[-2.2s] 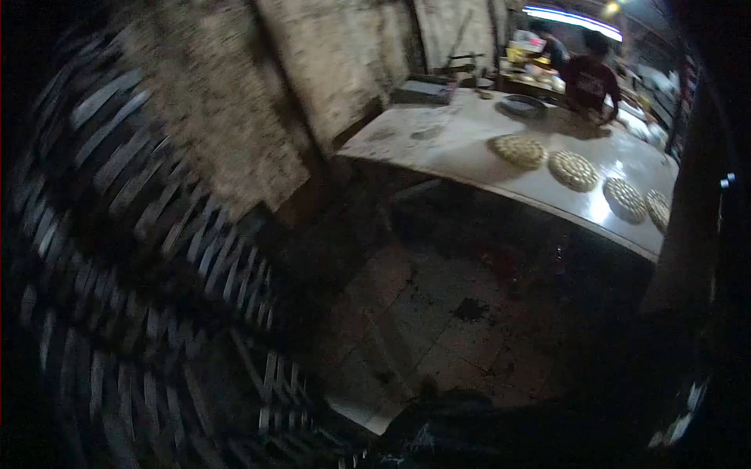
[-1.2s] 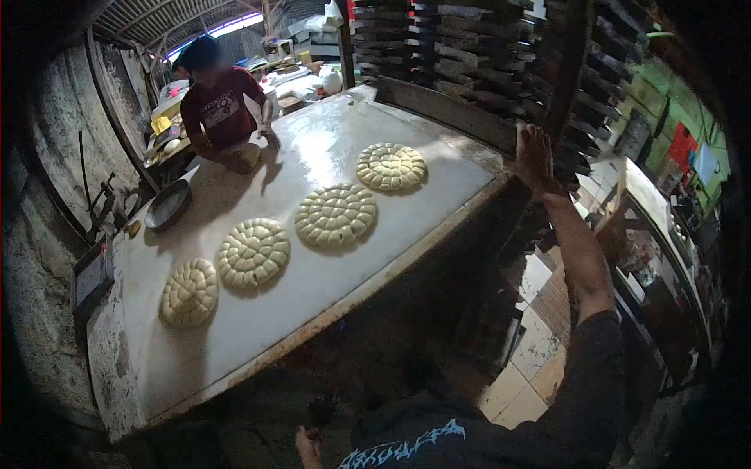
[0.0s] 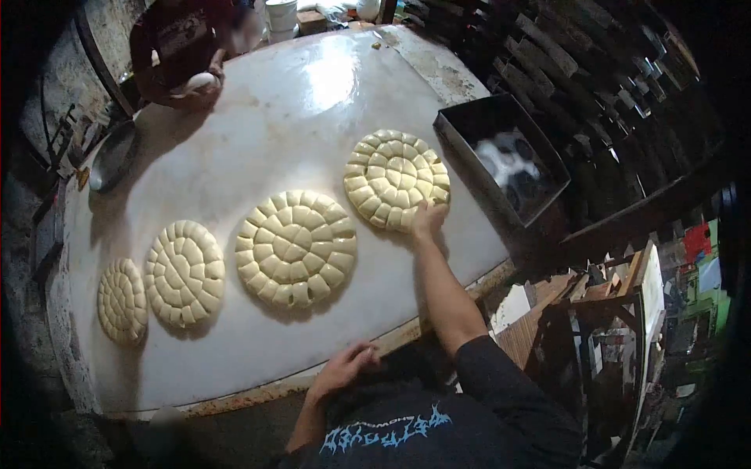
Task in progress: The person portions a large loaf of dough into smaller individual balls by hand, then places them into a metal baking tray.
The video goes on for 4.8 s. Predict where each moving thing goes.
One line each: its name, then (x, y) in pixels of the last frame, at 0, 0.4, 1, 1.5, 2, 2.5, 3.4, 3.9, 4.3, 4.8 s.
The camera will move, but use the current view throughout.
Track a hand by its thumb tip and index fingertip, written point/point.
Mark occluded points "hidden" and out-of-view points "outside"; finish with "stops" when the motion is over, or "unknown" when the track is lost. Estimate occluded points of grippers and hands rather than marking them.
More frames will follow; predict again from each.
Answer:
small dough ball: hidden (438, 327) (495, 253) (484, 266) (459, 270) (482, 263) (524, 205) stops
small dough ball: hidden (416, 314) (392, 339) (361, 323) (414, 287) (385, 277) (517, 213) stops
small dough ball: hidden hidden hidden hidden hidden hidden hidden (438, 193) (491, 264) (483, 233)
small dough ball: hidden hidden hidden hidden hidden hidden hidden hidden (414, 332) (387, 300)
left hand: (370, 349)/(375, 349) (418, 310)/(428, 311) (404, 332)/(401, 330) (391, 313)/(387, 310) (429, 280)/(427, 276) (405, 275)/(401, 271) (525, 204)/(518, 194) (407, 316)/(405, 316) (416, 312)/(409, 316) (412, 283)/(409, 286)
right hand: (424, 200)/(438, 206) (434, 329)/(437, 327) (499, 248)/(495, 252) (465, 252)/(465, 247) (454, 270)/(455, 263) (478, 262)/(480, 251) (560, 225)/(557, 224) (440, 198)/(444, 203) (491, 256)/(490, 259) (463, 241)/(464, 238)

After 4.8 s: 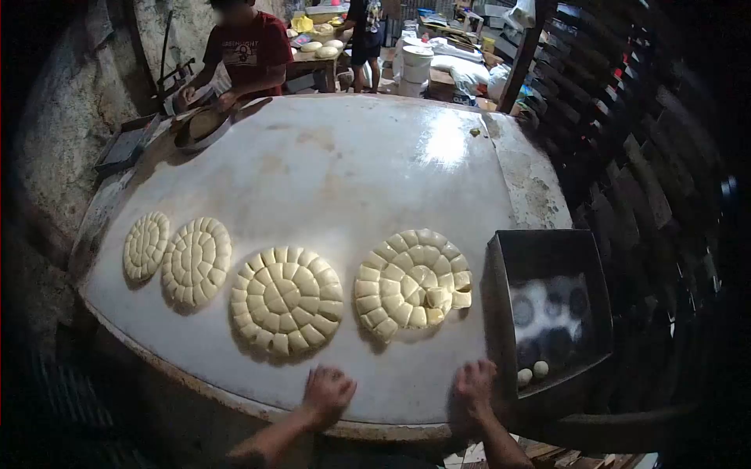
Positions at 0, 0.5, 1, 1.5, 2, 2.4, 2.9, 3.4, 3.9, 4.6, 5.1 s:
small dough ball: (473, 382) (445, 419) (463, 408) (538, 341) stops
small dough ball: (332, 392) (377, 413) (336, 383) (486, 382) (522, 346) stops
small dough ball: hidden hidden hidden hidden hidden (462, 288) (487, 385) (457, 415) (431, 372) (449, 401) (537, 318)
small dough ball: hidden hidden hidden hidden hidden hidden (383, 441) (336, 424) (350, 374) (342, 388) (506, 326)
left hand: (361, 393)/(356, 393) (393, 400)/(389, 397) (354, 387)/(350, 384) (507, 388)/(517, 368) (418, 341)/(412, 337) (340, 405)/(341, 402) (380, 437)/(380, 421) (361, 413)/(357, 409) (368, 376)/(364, 375) (362, 386)/(359, 381) (525, 340)/(532, 320)
right hand: (445, 381)/(449, 378) (436, 409)/(439, 403) (461, 408)/(466, 400) (540, 347)/(545, 336) (472, 373)/(470, 372) (464, 281)/(469, 290) (492, 385)/(485, 383) (441, 400)/(445, 395) (423, 373)/(427, 370) (449, 394)/(455, 389) (549, 317)/(556, 311)

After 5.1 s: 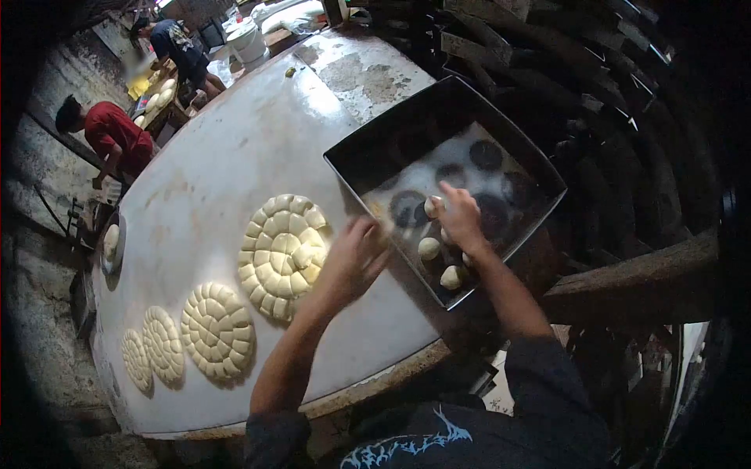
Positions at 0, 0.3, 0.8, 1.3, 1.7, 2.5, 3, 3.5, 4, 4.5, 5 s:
small dough ball: (367, 249) (404, 219) stops
small dough ball: hidden hidden (282, 303) (352, 405) (350, 390) (390, 357) (369, 319) (399, 334) (404, 335) (416, 186) (414, 187)
small dough ball: hidden hidden hidden (335, 407) (325, 400) (299, 399) (293, 352) (295, 383) (296, 373) (367, 226) (391, 201)
left hand: (383, 258)/(377, 232) (381, 211)/(365, 183) (284, 416)/(287, 413) (315, 389)/(323, 388) (253, 330)/(281, 326) (303, 384)/(298, 384) (298, 354)/(294, 355) (308, 366)/(303, 365) (298, 362)/(292, 361) (382, 237)/(370, 215) (255, 276)/(253, 268)
right hand: (437, 201)/(446, 188) (482, 231)/(484, 217) (259, 310)/(278, 302) (325, 415)/(333, 402) (327, 414)/(327, 397) (367, 358)/(366, 351) (353, 331)/(352, 324) (368, 341)/(368, 335) (384, 337)/(384, 327) (419, 176)/(428, 171) (357, 305)/(360, 296)

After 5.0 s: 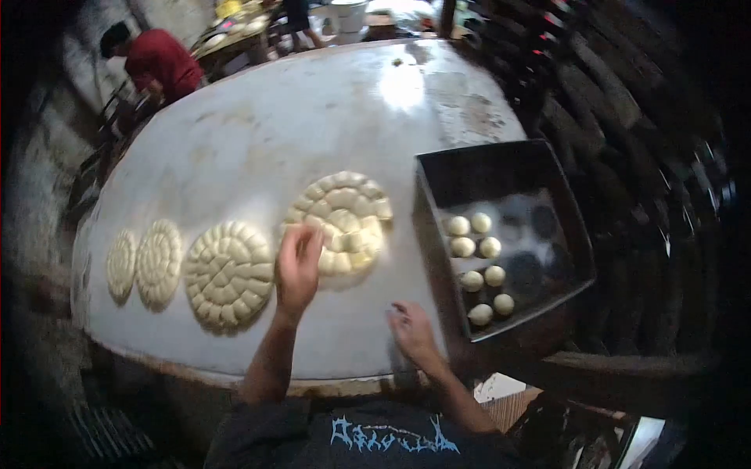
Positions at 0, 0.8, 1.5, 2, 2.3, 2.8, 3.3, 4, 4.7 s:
small dough ball: hidden (395, 329) (420, 354) (412, 323) (407, 303) (399, 306) (394, 317) (367, 331) (375, 357)
small dough ball: hidden hidden hidden (344, 357) (291, 413) (197, 396) (271, 341) (295, 348) (299, 370)
left hand: (328, 243)/(326, 234) (357, 320)/(360, 301) (366, 312)/(364, 295) (349, 363)/(340, 354) (295, 417)/(293, 409) (198, 394)/(200, 391) (288, 336)/(277, 328) (303, 344)/(297, 342) (307, 358)/(301, 358)
right hand: (401, 307)/(405, 300) (398, 318)/(395, 308) (416, 349)/(416, 350) (377, 311)/(409, 287) (319, 317)/(339, 318) (372, 307)/(391, 300) (378, 320)/(388, 313) (362, 334)/(365, 332) (362, 344)/(364, 342)

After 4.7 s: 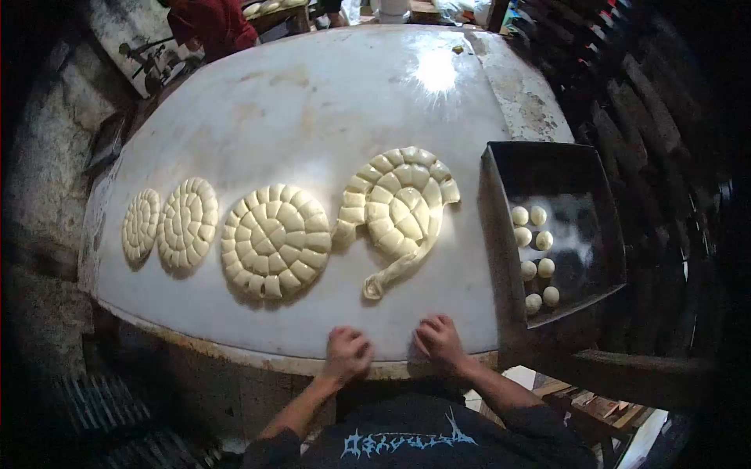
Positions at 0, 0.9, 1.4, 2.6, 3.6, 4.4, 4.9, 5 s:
small dough ball: (434, 339) (460, 333) (531, 192) stops
small dough ball: (351, 351) (340, 334) (480, 229) (509, 187) stops
small dough ball: hidden hidden hidden (441, 264) (416, 322) (425, 342) (472, 305) (443, 307)
small dough ball: hidden hidden hidden (382, 386) (365, 323) (368, 344) (353, 294) (378, 319)
left hand: (362, 338)/(355, 338) (356, 329)/(348, 326) (504, 250)/(497, 219) (365, 405)/(374, 392) (380, 315)/(372, 314) (380, 333)/(379, 327) (369, 306)/(368, 300) (389, 319)/(388, 313)
right hand: (422, 325)/(425, 323) (450, 332)/(453, 315) (547, 184)/(552, 179) (430, 248)/(428, 252) (409, 323)/(412, 315) (421, 327)/(424, 322) (454, 303)/(458, 305) (440, 300)/(441, 301)

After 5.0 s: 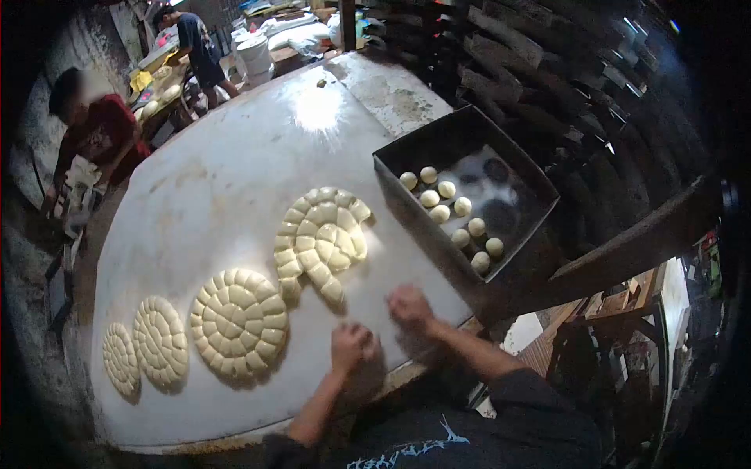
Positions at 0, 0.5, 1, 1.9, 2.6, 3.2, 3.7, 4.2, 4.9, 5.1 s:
small dough ball: (406, 307) (449, 171) (412, 161) stops
small dough ball: (357, 345) (337, 376) (392, 165) hidden (394, 163) stops
small dough ball: hidden hidden hidden (344, 200) (500, 244) (430, 300) (394, 335) (422, 289) (522, 225) hidden
small dough ball: hidden hidden hidden hidden (372, 399) (318, 379) (359, 366) (324, 337) (363, 353) (506, 222)
left hand: (364, 339)/(360, 335) (357, 352)/(347, 352) (414, 153)/(405, 142) (314, 383)/(311, 379) (383, 397)/(375, 391) (333, 363)/(330, 368) (363, 355)/(360, 349) (350, 343)/(344, 337) (372, 347)/(363, 346) (514, 239)/(504, 213)
right hand: (396, 302)/(399, 302) (455, 171)/(452, 162) (493, 116)/(480, 112) (338, 194)/(352, 195) (447, 294)/(435, 289) (411, 304)/(410, 297) (381, 332)/(386, 331) (410, 294)/(411, 291) (530, 220)/(540, 213) (539, 258)/(540, 250)

